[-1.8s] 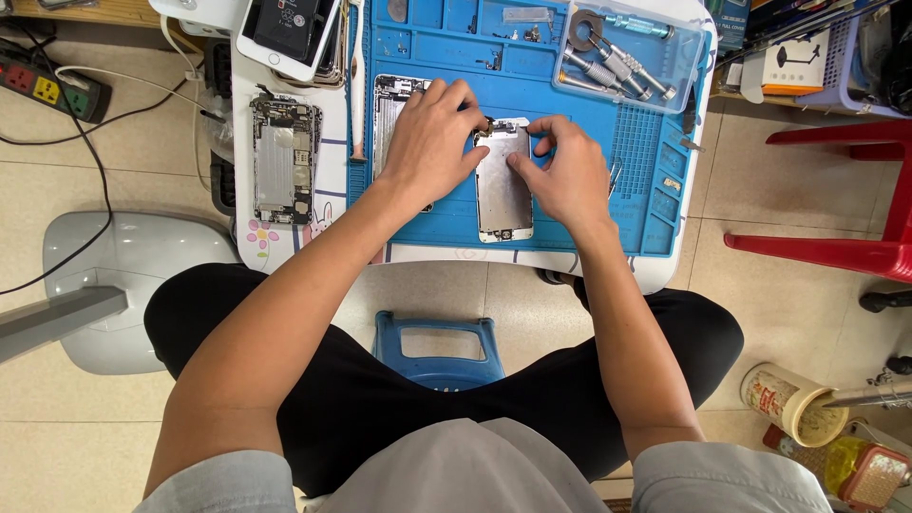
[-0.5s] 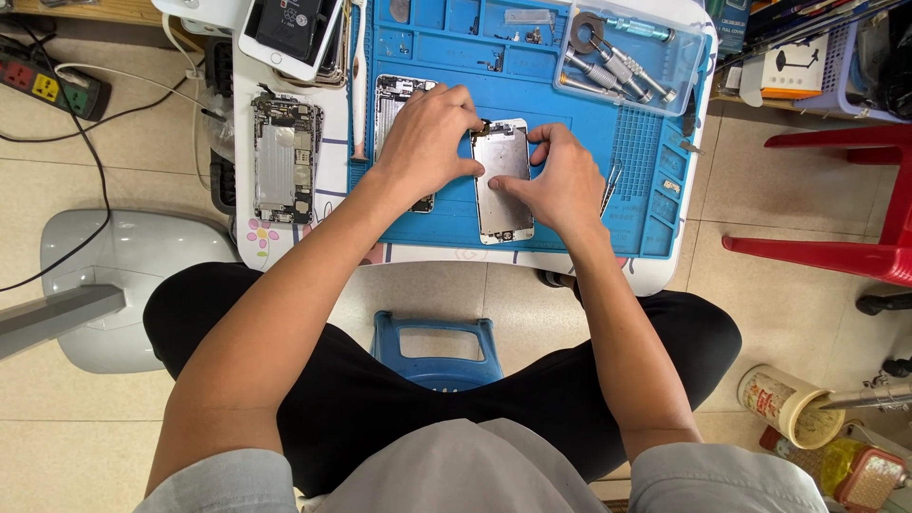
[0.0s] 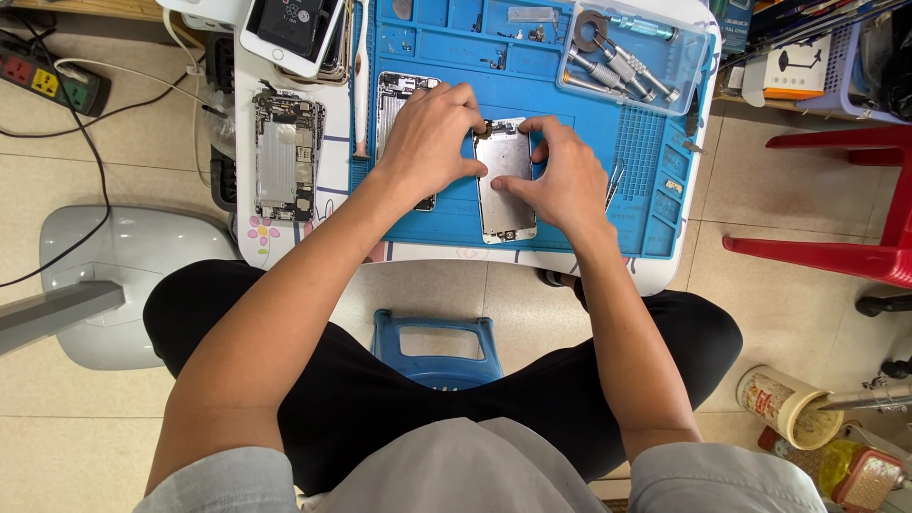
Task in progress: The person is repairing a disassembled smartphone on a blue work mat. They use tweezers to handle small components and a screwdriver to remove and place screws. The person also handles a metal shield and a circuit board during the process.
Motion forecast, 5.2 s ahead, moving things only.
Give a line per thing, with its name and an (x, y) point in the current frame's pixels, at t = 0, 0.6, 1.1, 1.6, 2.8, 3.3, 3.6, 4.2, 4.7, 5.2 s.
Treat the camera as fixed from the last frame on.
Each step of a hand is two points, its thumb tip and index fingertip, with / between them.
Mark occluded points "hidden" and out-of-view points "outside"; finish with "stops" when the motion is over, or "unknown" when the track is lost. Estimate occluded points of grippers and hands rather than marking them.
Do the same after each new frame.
white phone screen assembly: (506, 180) (505, 181) (504, 180) (507, 180) (509, 178) (523, 168) (535, 174) (539, 173) (547, 171) (549, 167)
left hand: (485, 175)/(479, 132) (486, 175)/(478, 132) (498, 170)/(481, 120) (498, 172)/(511, 131) (505, 214)/(519, 142) (522, 205)/(528, 102) (516, 174)/(513, 167) (522, 171)/(530, 172) stops
right hand: (494, 184)/(522, 134) (495, 185)/(517, 138) (501, 183)/(518, 137) (539, 172)/(546, 176) (509, 210)/(548, 214) (524, 202)/(551, 207) (568, 184)/(574, 181) (564, 177)/(566, 176) (575, 174)/(572, 173) (577, 176)/(574, 170)

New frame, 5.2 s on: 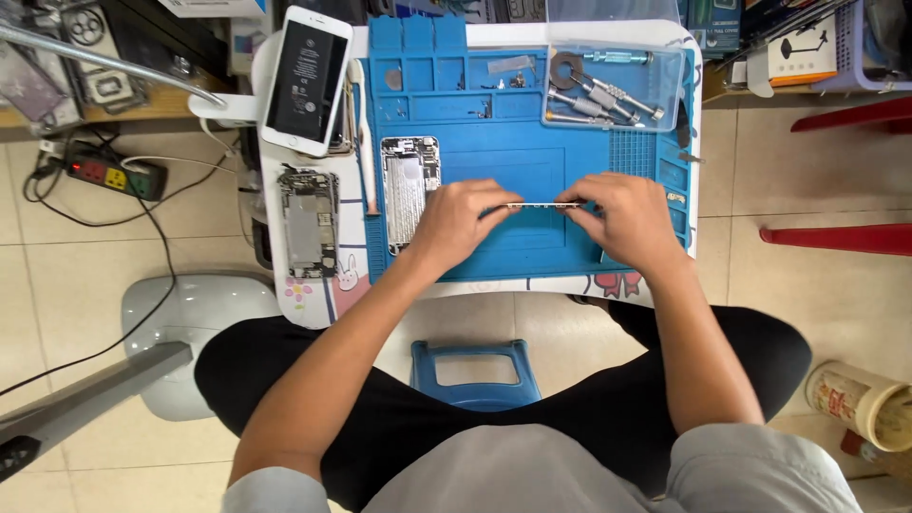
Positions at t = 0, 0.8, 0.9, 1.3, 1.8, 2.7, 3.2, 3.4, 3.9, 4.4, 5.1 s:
white phone screen assembly: (539, 205) (531, 219) stops
metal tweezers: (610, 217) (610, 217) (605, 233) (625, 215) (689, 177) (716, 163) (709, 160) stops
right hand: (566, 209)/(562, 205) (619, 228)/(614, 219) (604, 234)/(607, 223) (625, 221)/(608, 214) (667, 173)/(663, 162) (696, 162)/(696, 165) (689, 159)/(694, 170) (688, 161)/(692, 169) (689, 159)/(692, 168) (684, 159)/(692, 174) (697, 163)/(691, 160)

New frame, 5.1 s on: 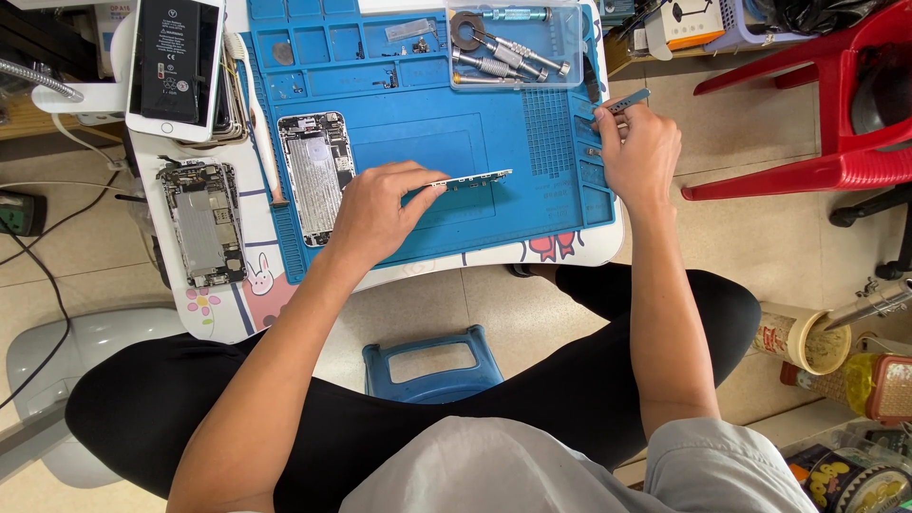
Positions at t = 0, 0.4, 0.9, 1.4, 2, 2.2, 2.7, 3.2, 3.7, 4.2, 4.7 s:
metal tweezers: (618, 107) (631, 104) (633, 98) stops
right hand: (611, 110)/(605, 109) (617, 105)/(610, 108) (616, 99)/(609, 112) (608, 92)/(612, 126) (610, 93)/(612, 127) (609, 92)/(613, 127) (610, 92)/(614, 126) (614, 91)/(613, 124) (622, 96)/(612, 114) stops

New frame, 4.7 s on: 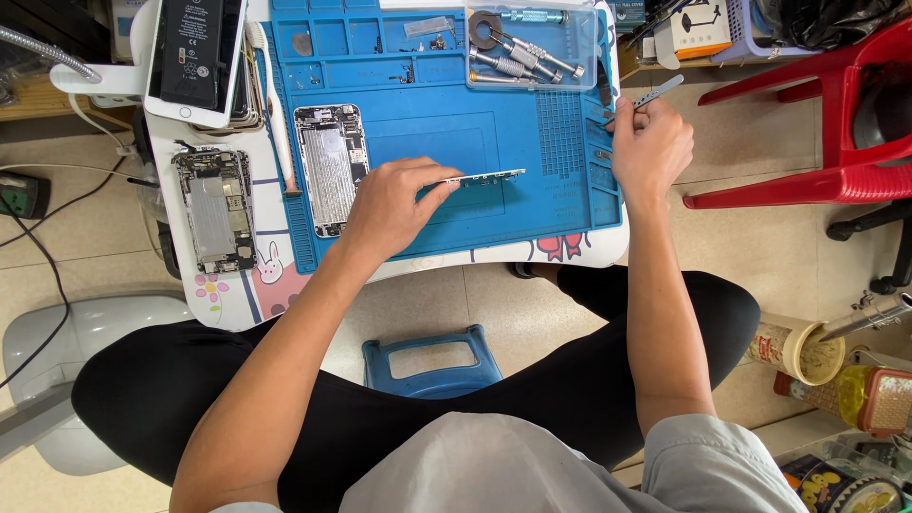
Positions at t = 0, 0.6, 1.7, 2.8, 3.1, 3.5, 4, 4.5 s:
metal tweezers: (644, 100) (645, 98) (655, 94) (593, 136) (594, 134) (592, 124) (550, 139) (559, 137)
right hand: (633, 99)/(623, 115) (625, 94)/(624, 128) (640, 89)/(634, 99) (609, 124)/(614, 134) (604, 128)/(616, 135) (603, 121)/(620, 128) (535, 147)/(535, 138) (535, 135)/(534, 132)

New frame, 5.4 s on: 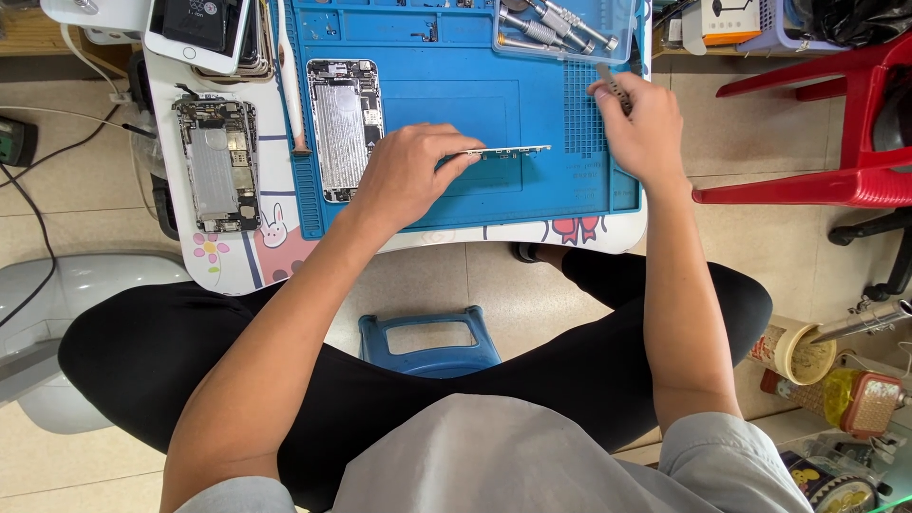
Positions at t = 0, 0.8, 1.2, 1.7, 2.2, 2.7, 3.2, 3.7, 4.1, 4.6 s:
metal tweezers: (617, 91) (663, 102) (715, 88) (692, 97) (683, 96) stops
right hand: (602, 88)/(588, 96) (648, 110)/(641, 117) (707, 64)/(681, 97) (659, 90)/(676, 130) (655, 88)/(664, 121) (654, 87)/(660, 118) (658, 87)/(672, 127) (652, 92)/(656, 100) stops

